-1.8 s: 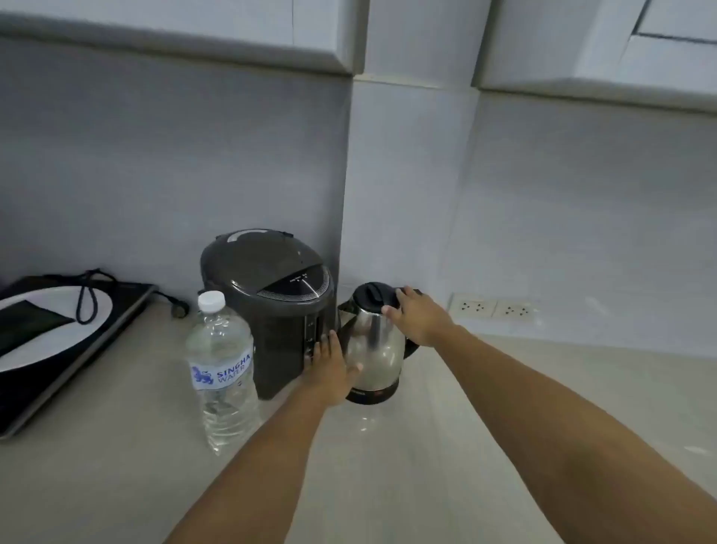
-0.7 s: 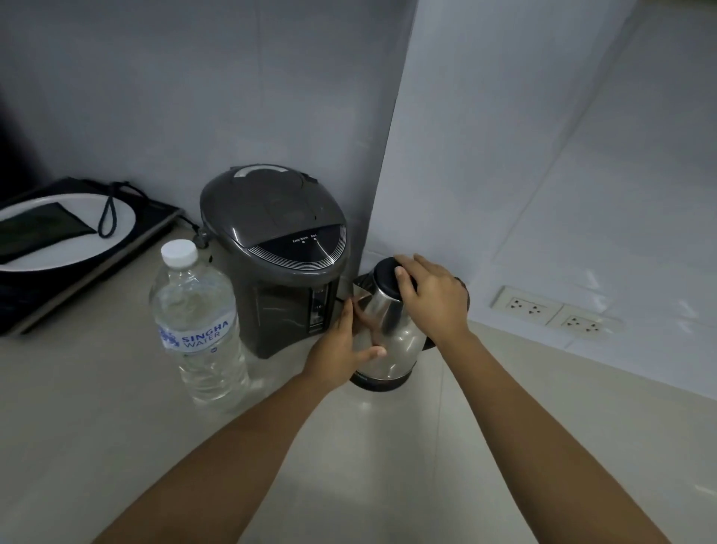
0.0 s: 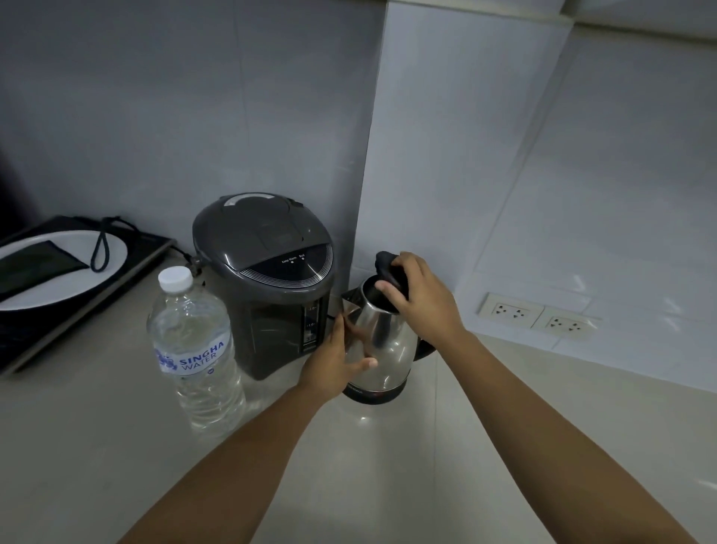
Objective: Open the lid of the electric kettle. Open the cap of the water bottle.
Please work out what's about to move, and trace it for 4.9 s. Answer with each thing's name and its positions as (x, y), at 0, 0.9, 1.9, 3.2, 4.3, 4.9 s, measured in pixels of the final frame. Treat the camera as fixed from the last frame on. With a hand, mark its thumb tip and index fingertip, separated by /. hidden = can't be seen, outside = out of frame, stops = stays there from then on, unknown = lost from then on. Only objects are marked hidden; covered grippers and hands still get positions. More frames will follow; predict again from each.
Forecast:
stainless steel electric kettle: (382, 340) (383, 340) (380, 339) (368, 444) (372, 456) (372, 456)
left hand: (378, 360)/(346, 311) (376, 361)/(342, 311) (378, 362)/(348, 307) (349, 485)/(337, 413) (312, 493)/(285, 423) (167, 438)/(137, 393)
right hand: (380, 280)/(392, 264) (450, 287)/(465, 257) (409, 319)/(447, 288) (405, 450)/(470, 399) (400, 515)/(444, 464) (260, 417)/(280, 368)

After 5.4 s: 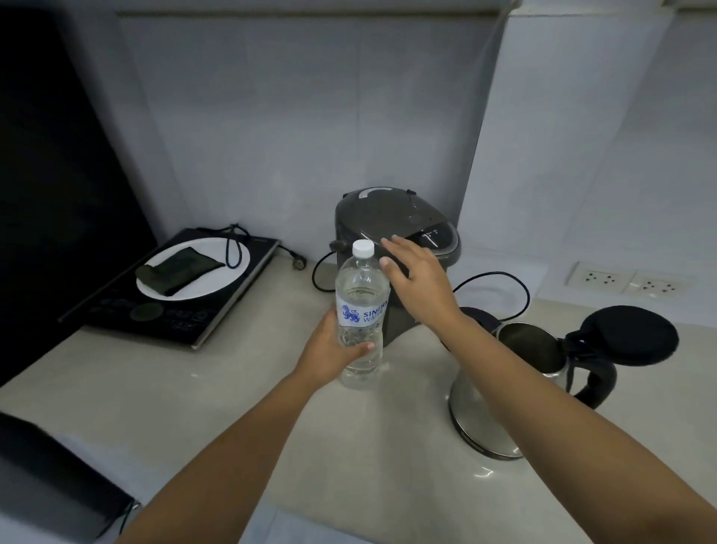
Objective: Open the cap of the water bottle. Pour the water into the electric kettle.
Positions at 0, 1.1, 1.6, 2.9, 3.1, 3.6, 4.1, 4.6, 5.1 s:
clear plastic Singha water bottle: (362, 316) (379, 345) (379, 346) (380, 343) (379, 342) (379, 343) (380, 341) (380, 339) (382, 335)
white bottle cap: (363, 248) (384, 275) (384, 276) (390, 269) (415, 274) (415, 412) (400, 446) hidden hidden
left hand: (375, 346)/(357, 303) (396, 371)/(370, 332) (396, 374)/(369, 333) (393, 373)/(367, 333) (393, 373)/(367, 332) (393, 375)/(367, 334) (393, 375)/(366, 332) (387, 342)/(344, 288) (388, 322)/(372, 286)
right hand: (384, 258)/(385, 238) (376, 275)/(373, 269) (370, 275)/(371, 258) (398, 272)/(384, 259) (420, 277)/(416, 260) (414, 410)/(416, 401) (403, 457)/(394, 436) (355, 400)/(394, 358) (352, 364)/(388, 341)

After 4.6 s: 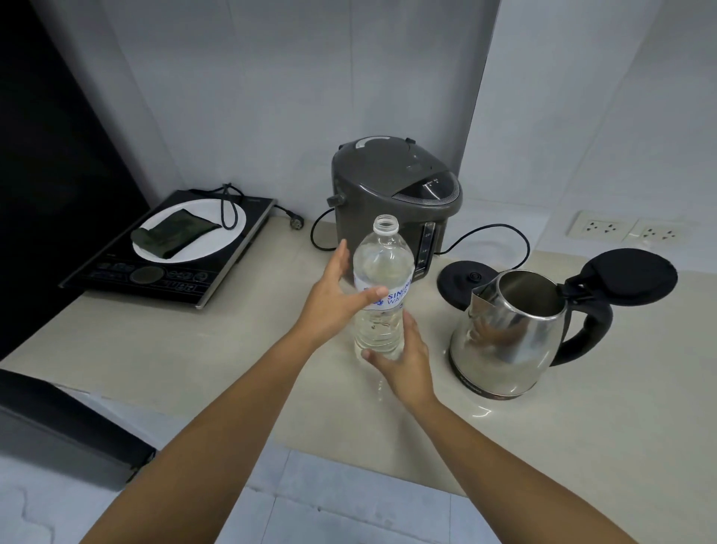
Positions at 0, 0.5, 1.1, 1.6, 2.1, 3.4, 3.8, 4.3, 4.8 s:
clear plastic Singha water bottle: (382, 292) (383, 287) (443, 318) (560, 392) (614, 410) (653, 407) (660, 403) (665, 400) (665, 399)
left hand: (390, 291)/(344, 241) (390, 272)/(373, 239) (463, 300)/(434, 250) (553, 338)/(516, 298) (531, 349)/(460, 291) (522, 350)/(465, 299) stops
right hand: (359, 350)/(396, 310) (355, 317)/(390, 294) (403, 350)/(445, 320) (532, 435)/(571, 407) (599, 455)/(635, 430) (647, 446)/(679, 400) (656, 437)/(687, 390) (661, 434)/(690, 382) (663, 436)/(693, 392)

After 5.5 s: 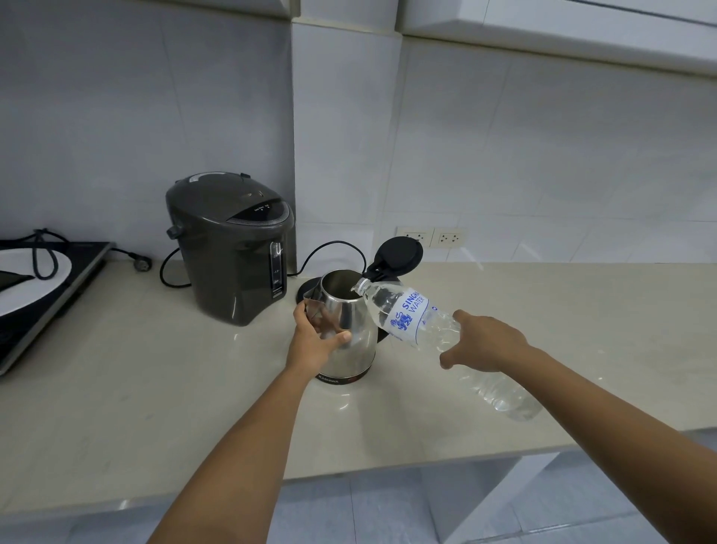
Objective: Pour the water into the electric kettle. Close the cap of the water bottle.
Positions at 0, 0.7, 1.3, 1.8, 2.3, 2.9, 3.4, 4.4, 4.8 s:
clear plastic Singha water bottle: (439, 337) (440, 335) (442, 334) (441, 333) (441, 332) (443, 332) (441, 333) (333, 359) (241, 323)
white bottle cap: hidden hidden hidden hidden hidden hidden hidden (254, 398) (179, 324)
left hand: (350, 335)/(307, 303) (350, 335)/(308, 303) (350, 335)/(307, 302) (350, 335)/(307, 303) (349, 334)/(306, 303) (350, 335)/(306, 303) (349, 336)/(305, 303) (255, 403)/(253, 388) (174, 336)/(179, 316)
right hand: (440, 361)/(454, 322) (441, 359)/(454, 321) (442, 357)/(455, 319) (442, 357)/(455, 318) (443, 356)/(455, 316) (445, 355)/(457, 318) (443, 358)/(456, 320) (324, 394)/(339, 354) (228, 358)/(248, 327)

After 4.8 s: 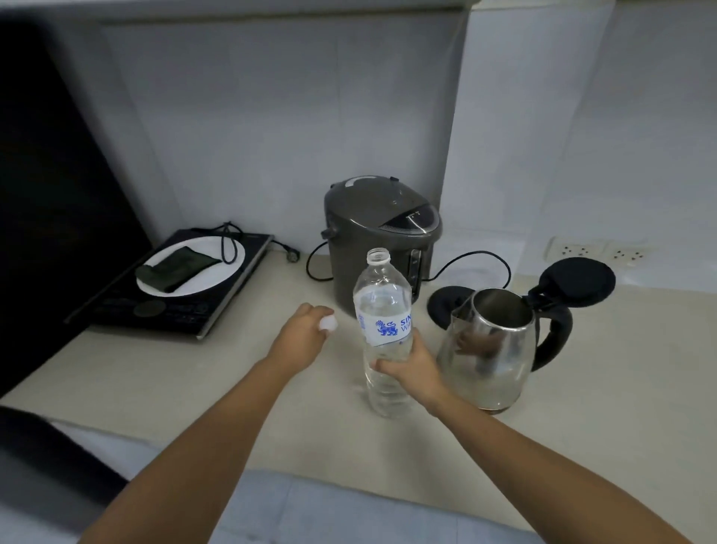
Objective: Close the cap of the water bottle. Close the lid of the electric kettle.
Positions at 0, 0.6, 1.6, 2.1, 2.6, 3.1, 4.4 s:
clear plastic Singha water bottle: (385, 333) (362, 305) stops
white bottle cap: (328, 323) (316, 264) (358, 234) stops
left hand: (325, 334)/(328, 315) (316, 271)/(317, 254) (359, 236)/(369, 224) (365, 230)/(359, 228) (357, 235)/(365, 228) (356, 235)/(360, 231) (497, 362)/(442, 297)
right hand: (372, 366)/(391, 338) (348, 337)/(361, 302) (349, 319)/(373, 278) (349, 320)/(373, 278) (348, 319)/(372, 278) (348, 321)/(371, 280) (578, 317)/(620, 290)

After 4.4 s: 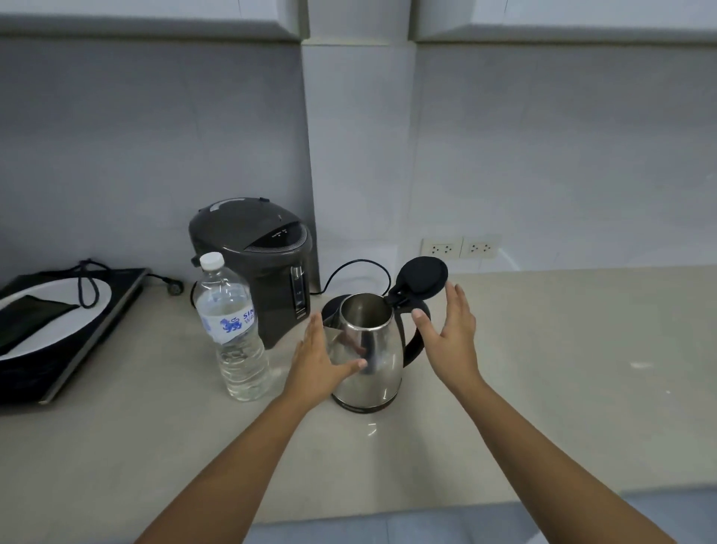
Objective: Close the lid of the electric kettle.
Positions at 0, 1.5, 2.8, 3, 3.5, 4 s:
stainless steel electric kettle: (369, 352) (369, 352) (367, 353) (366, 352) (368, 352) (366, 300)
left hand: (366, 362)/(315, 309) (366, 361)/(346, 343) (366, 361)/(346, 340) (365, 363)/(346, 347) (366, 362)/(345, 344) (361, 304)/(346, 291)
right hand: (419, 309)/(450, 280) (408, 269)/(396, 260) (356, 314)/(350, 293) (359, 324)/(368, 282) (393, 325)/(422, 294) (389, 269)/(418, 248)

